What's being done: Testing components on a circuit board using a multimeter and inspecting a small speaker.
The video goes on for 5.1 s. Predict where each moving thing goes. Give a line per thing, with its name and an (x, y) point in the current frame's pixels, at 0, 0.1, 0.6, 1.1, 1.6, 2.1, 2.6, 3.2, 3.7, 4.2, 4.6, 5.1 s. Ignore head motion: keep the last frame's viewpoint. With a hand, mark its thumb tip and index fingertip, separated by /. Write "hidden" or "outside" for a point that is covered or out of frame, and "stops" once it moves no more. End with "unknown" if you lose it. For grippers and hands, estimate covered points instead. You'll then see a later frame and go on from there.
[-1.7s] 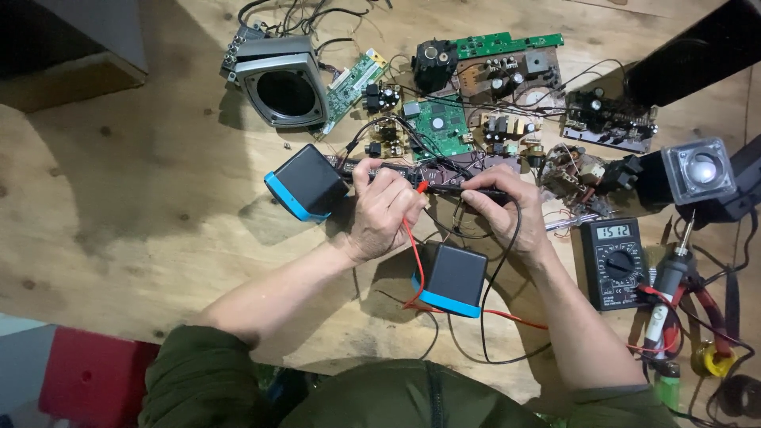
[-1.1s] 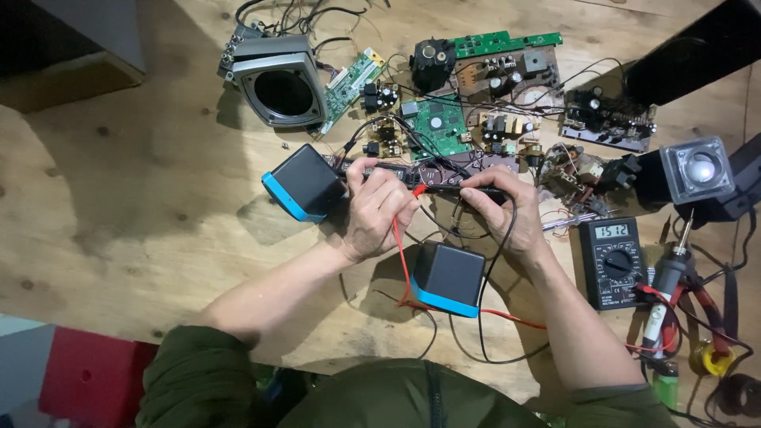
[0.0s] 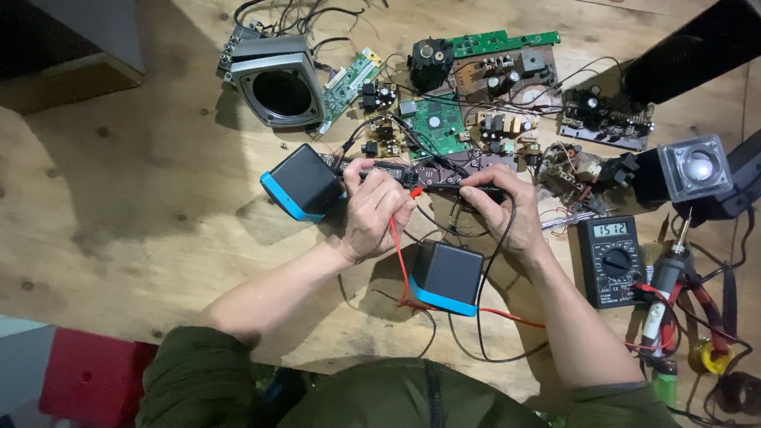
black multimeter probe: (464, 188) (463, 187) (466, 186) (487, 178) (511, 182) (477, 197) (468, 196) (467, 195) (468, 195) (469, 195) (503, 182) (496, 186)
right hand: (463, 189)/(464, 180) (463, 189)/(464, 180) (464, 189)/(466, 182) (485, 181)/(487, 173) (514, 184)/(514, 174) (477, 203)/(474, 193) (470, 203)/(465, 193) (468, 201)/(464, 192) (468, 199)/(465, 191) (468, 199)/(465, 190) (505, 184)/(503, 177) (497, 191)/(496, 184)

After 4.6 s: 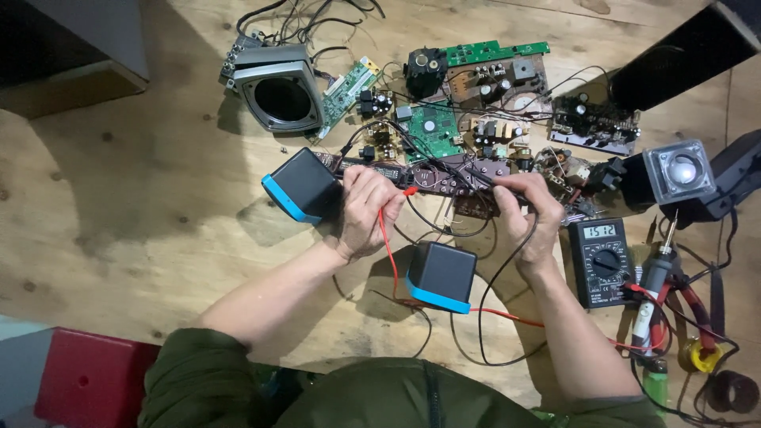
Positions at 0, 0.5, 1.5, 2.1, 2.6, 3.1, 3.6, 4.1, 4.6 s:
red multimeter probe: (408, 191) (407, 190) (426, 181) (447, 173) (441, 176) (440, 176) (442, 176) (439, 176) (423, 169)
left hand: (403, 198)/(398, 201) (403, 197)/(397, 200) (424, 197)/(421, 191) (442, 191)/(444, 180) (435, 187)/(436, 181) (433, 185)/(435, 182) (434, 188)/(434, 185) (432, 185)/(431, 183) (417, 179)/(418, 176)

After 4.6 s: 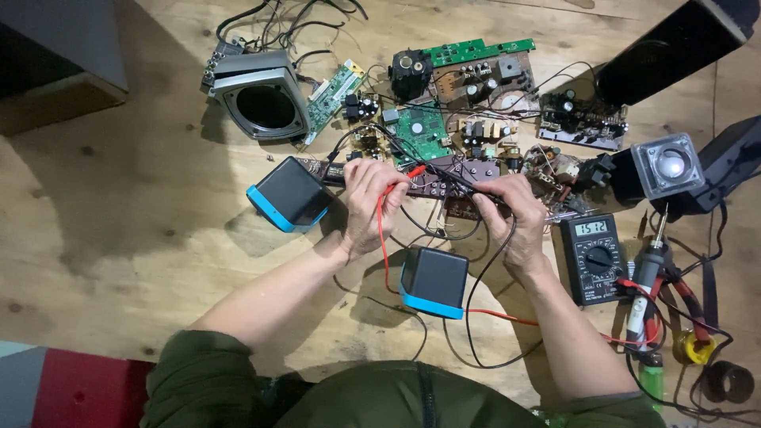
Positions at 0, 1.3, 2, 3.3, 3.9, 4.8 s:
red multimeter probe: (411, 175) (405, 172) (405, 172) (407, 177) (428, 202) (428, 236)
black multimeter probe: (476, 190) (467, 185) (463, 189) (511, 181) (503, 217) (501, 231)
left hand: (406, 186)/(407, 182) (401, 180)/(400, 179) (401, 180)/(400, 177) (401, 191)/(399, 186) (423, 211)/(423, 209) (410, 263)/(424, 240)
right hand: (475, 194)/(475, 185) (467, 191)/(466, 180) (466, 194)/(462, 184) (507, 185)/(511, 174) (500, 217)/(504, 212) (456, 309)/(474, 244)

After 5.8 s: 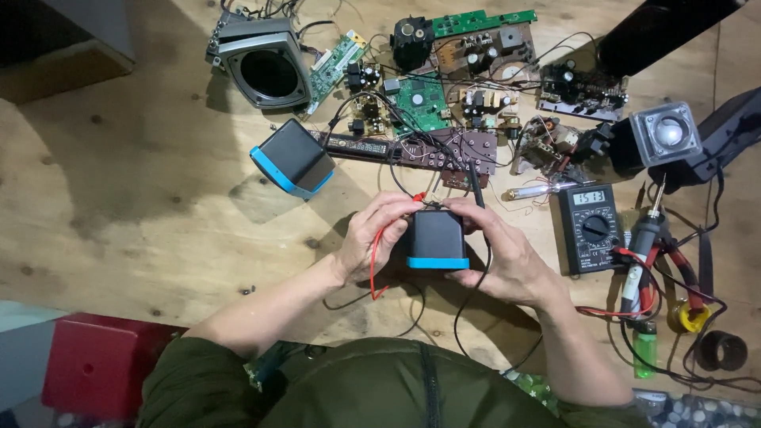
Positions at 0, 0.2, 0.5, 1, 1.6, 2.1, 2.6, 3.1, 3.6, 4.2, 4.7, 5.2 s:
red multimeter probe: (416, 199) (410, 190) (399, 182) (408, 176) (425, 169) (429, 164) stops
black multimeter probe: (478, 195) (493, 184) (523, 181) (505, 186) (492, 182) (485, 180) (484, 178) (490, 175) (488, 176) (490, 175) (493, 176) (496, 176)
left hand: (401, 223)/(420, 204) (393, 213)/(412, 194) (394, 190)/(400, 172) (401, 191)/(406, 178) (419, 181)/(423, 173) (422, 175)/(426, 169) stops
right hand: (445, 276)/(452, 205) (462, 277)/(466, 192) (555, 200)/(507, 171) (549, 180)/(510, 183) (486, 193)/(490, 179) (479, 185)/(482, 175) (480, 181)/(480, 174) (490, 183)/(486, 169) (488, 183)/(487, 170) (489, 180)/(486, 169) (491, 182)/(490, 170) (493, 181)/(495, 171)

